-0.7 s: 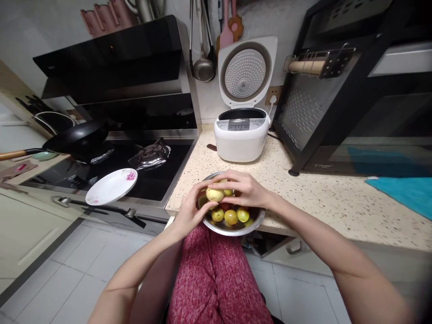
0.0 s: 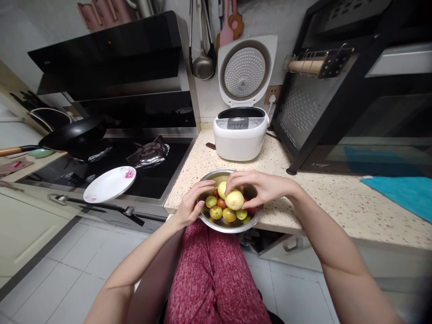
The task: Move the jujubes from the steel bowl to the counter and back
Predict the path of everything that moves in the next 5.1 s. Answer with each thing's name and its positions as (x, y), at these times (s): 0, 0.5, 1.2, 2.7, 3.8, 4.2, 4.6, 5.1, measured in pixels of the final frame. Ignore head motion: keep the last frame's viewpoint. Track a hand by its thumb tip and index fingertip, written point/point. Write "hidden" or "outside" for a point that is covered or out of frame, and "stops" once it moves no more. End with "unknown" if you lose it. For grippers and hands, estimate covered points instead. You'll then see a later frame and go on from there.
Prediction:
steel bowl: (228, 202) (228, 202) (228, 202) (226, 179) (208, 163) (210, 160) (217, 159) (221, 161)
large pale yellow jujube: (234, 200) (234, 206) (235, 205) (235, 205) (193, 179) (190, 181) (192, 183) (193, 183)
large pale yellow jujube: (223, 190) (223, 190) (223, 190) (223, 190) (223, 190) (183, 174) stops
left hand: (204, 204)/(215, 189) (202, 211)/(219, 195) (210, 235)/(222, 206) (213, 200)/(196, 168) (207, 181)/(194, 161) (204, 179)/(197, 164) (207, 183)/(200, 164) (210, 187)/(201, 165)
right hand: (241, 210)/(226, 198) (238, 213)/(221, 207) (239, 189)/(228, 180) (238, 164)/(250, 171) (217, 144)/(222, 150) (214, 139)/(219, 146) (215, 137)/(220, 143) (218, 138)/(222, 146)

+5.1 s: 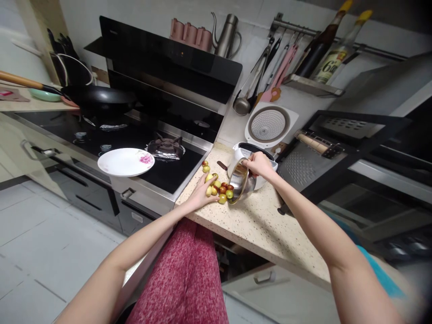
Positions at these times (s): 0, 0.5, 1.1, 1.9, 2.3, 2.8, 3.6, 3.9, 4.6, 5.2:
steel bowl: (242, 182) (257, 194) (250, 224) (239, 221) (240, 221) (240, 220) (239, 221) (239, 220) stops
green jujube: (229, 193) (229, 193) hidden hidden hidden (252, 187) (240, 210) (231, 214) stops
left hand: (221, 200)/(217, 178) (216, 200)/(217, 178) (219, 190)/(221, 179) (219, 215)/(232, 210) (218, 219)/(231, 212) (217, 221)/(231, 212) (219, 226)/(226, 217) (219, 230)/(219, 223) (214, 244)/(211, 225) (215, 241)/(215, 225)
right hand: (245, 163)/(248, 171) (270, 179)/(280, 189) (271, 208)/(277, 226) (248, 196)/(248, 199) (239, 202)/(232, 196) (244, 195)/(243, 185) (234, 215)/(225, 208) (244, 188)/(237, 186) (227, 194)/(224, 186) (238, 201)/(234, 193)

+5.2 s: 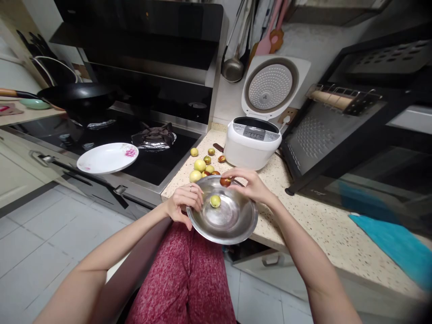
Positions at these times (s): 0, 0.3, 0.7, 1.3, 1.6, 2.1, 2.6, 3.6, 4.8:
steel bowl: (222, 210) (222, 212) (222, 212) (220, 212) (220, 216) (221, 214) (223, 211) (231, 209) (246, 206)
small red jujube: (225, 181) (222, 196) (222, 199) (223, 204) stops
red-brown jujube: hidden hidden hidden (215, 175) (215, 175) (223, 171) (228, 191) (228, 211) (228, 211)
left hand: (194, 236)/(200, 216) (195, 235)/(200, 215) (195, 234)/(199, 216) (189, 240)/(193, 216) (184, 242)/(191, 218) (186, 242)/(193, 218) (193, 236)/(196, 216) (204, 228)/(214, 207) (214, 184)/(220, 178)
right hand: (227, 186)/(221, 178) (222, 203)/(216, 196) (222, 205)/(215, 199) (233, 171)/(227, 169) (220, 179)/(215, 171) (221, 176)/(219, 169) (228, 198)/(221, 191) (227, 204)/(220, 197) (242, 179)/(231, 175)

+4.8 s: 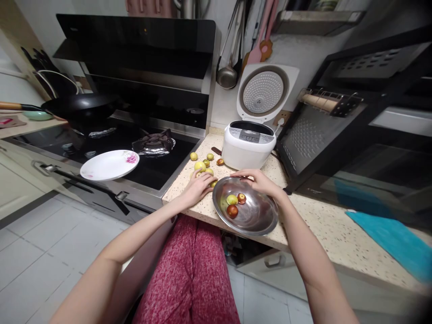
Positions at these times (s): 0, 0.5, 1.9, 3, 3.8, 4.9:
steel bowl: (245, 206) (237, 204) (234, 204) (221, 204) stops
yellow-green jujube: (209, 172) (208, 173) (230, 199) (221, 204) stops
red and yellow mottled jujube: (220, 162) (220, 162) (220, 162) (220, 162) (229, 162) (231, 201)
left hand: (213, 186)/(219, 181) (209, 179)/(209, 170) (204, 194)/(210, 203) (194, 192)/(195, 205) stops
right hand: (240, 180)/(230, 177) (237, 179)/(226, 175) (230, 205)/(226, 196) (231, 169)/(225, 168) (229, 166)/(226, 162) (230, 206)/(228, 202)

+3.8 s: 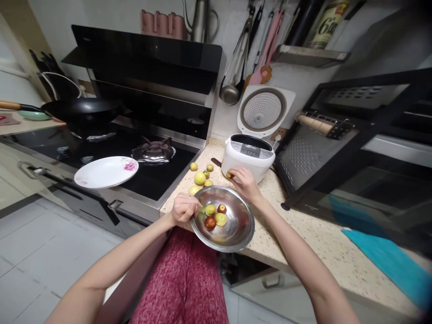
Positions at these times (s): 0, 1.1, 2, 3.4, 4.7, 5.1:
steel bowl: (222, 219) (223, 217) (222, 217) (222, 217) (222, 217) (212, 224)
red and yellow mottled jujube: (229, 175) (238, 214) (221, 219) stops
yellow-green jujube: (210, 167) (210, 167) (209, 165) (222, 225) (207, 235) (207, 235)
left hand: (194, 204)/(194, 218) (194, 203)/(194, 218) (193, 182)/(200, 187) (198, 210)/(205, 213) (198, 208)/(196, 221) (192, 200)/(185, 218)
right hand: (230, 178)/(226, 174) (230, 220)/(228, 216) (214, 171)/(206, 164) (224, 234)/(214, 228) (233, 183)/(229, 182) (221, 184)/(217, 179)

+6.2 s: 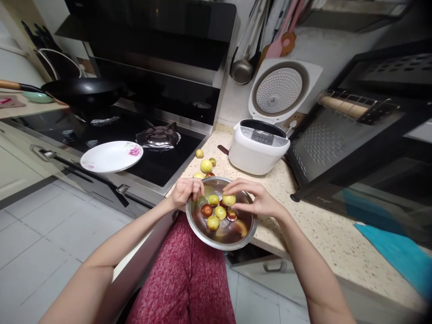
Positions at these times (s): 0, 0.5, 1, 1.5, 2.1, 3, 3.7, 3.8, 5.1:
steel bowl: (221, 213) (222, 213) (222, 212) (235, 211) stops
yellow-green jujube: (229, 200) (227, 221) (227, 224) (241, 223) stops
yellow jujube with red patch: (210, 175) (210, 175) (210, 175) hidden hidden (213, 180) (216, 201) stops
left hand: (192, 183)/(192, 204) (195, 189)/(194, 207) (195, 189)/(195, 209) (211, 171)/(216, 169) (209, 180)/(217, 175) (214, 188)/(215, 176) (217, 198)/(219, 200) (216, 199)/(220, 203) (211, 196)/(220, 201)
right hand: (232, 206)/(226, 195) (231, 230)/(220, 223) (229, 222)/(221, 216) (231, 186)/(224, 180) (232, 187)/(222, 181) (232, 186)/(221, 183) (231, 187)/(221, 182) (231, 187)/(221, 182) (213, 166)/(208, 160)

